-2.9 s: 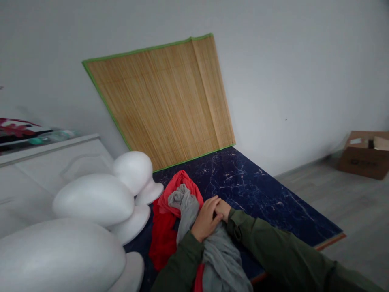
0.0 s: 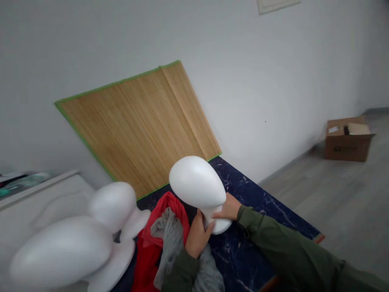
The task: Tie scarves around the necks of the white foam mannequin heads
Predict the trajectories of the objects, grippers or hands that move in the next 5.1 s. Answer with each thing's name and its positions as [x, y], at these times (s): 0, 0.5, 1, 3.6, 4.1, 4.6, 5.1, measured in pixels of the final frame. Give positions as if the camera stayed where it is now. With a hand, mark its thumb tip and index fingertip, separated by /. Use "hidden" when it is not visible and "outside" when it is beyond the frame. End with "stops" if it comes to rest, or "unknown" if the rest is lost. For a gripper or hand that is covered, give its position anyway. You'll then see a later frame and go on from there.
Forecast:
grey scarf: [172, 243] [189, 267] [175, 274] [162, 230] [171, 155] [189, 226] [212, 226]
left hand: [210, 219]/[204, 204] [165, 227]/[165, 226] [161, 227]/[163, 221] unknown
right hand: [212, 219]/[210, 194] [213, 219]/[214, 199] [207, 262]/[208, 247] [264, 259]/[267, 250] [212, 136]/[210, 134] [229, 198]/[227, 199] [224, 215]/[225, 197]

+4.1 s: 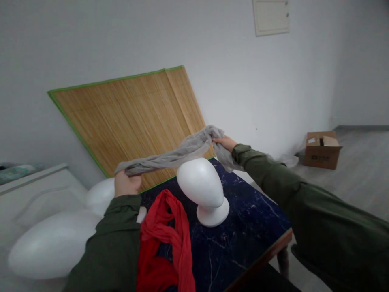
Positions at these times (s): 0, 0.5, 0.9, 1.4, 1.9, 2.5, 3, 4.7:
white foam mannequin head: [202, 187] [202, 187] [202, 187] [202, 187] [202, 187] [202, 187] [202, 187] [195, 180]
grey scarf: [179, 154] [192, 217] [210, 218] [205, 223] [204, 232] [205, 232] [202, 239] [202, 226]
right hand: [213, 140]/[211, 138] [225, 195]/[223, 196] [220, 210]/[221, 194] [212, 220]/[209, 217] unknown

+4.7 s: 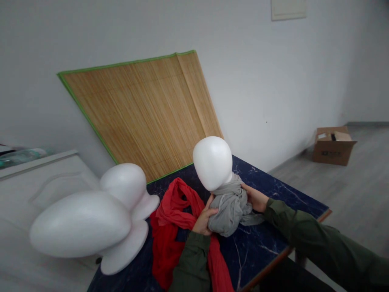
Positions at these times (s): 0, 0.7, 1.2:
white foam mannequin head: [213, 165] [225, 140] hidden
grey scarf: [230, 208] [241, 190] [228, 178]
left hand: [218, 210]/[214, 193] [241, 230]/[249, 224] [229, 210]/[220, 196]
right hand: [239, 186]/[233, 190] [237, 164]/[233, 169] unknown

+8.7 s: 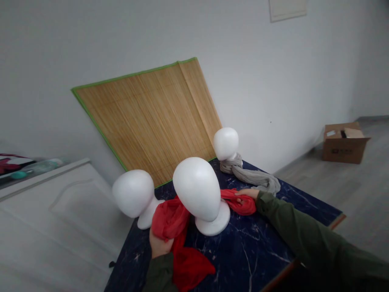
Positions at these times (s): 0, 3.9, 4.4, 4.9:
coral pink scarf: [172, 217] [208, 231] [206, 230] [211, 225]
left hand: [165, 220]/[165, 210] [209, 240]/[213, 223] [210, 239]/[214, 222] [211, 231]/[217, 219]
right hand: [234, 195]/[232, 198] [224, 223]/[217, 209] [216, 253]/[212, 219] [214, 236]/[209, 226]

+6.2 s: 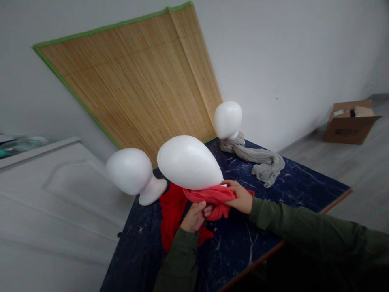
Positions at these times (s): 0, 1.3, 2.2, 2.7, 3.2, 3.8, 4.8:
white foam mannequin head: [190, 164] [190, 164] [205, 151] [209, 148] [236, 127] [243, 126] [243, 126]
coral pink scarf: [213, 197] [224, 190] [228, 193] [231, 194] [241, 160] [249, 157] [249, 157]
dark red scarf: [173, 215] [173, 215] [173, 215] [173, 215] [173, 215] [186, 206] [211, 211]
left hand: [207, 202]/[211, 199] [214, 203]/[218, 197] [222, 218]/[224, 211] [225, 234]/[243, 230] [198, 192]/[195, 188] [182, 195]/[180, 194] [166, 195]/[172, 193]
right hand: [220, 203]/[219, 198] [228, 176]/[225, 175] unknown

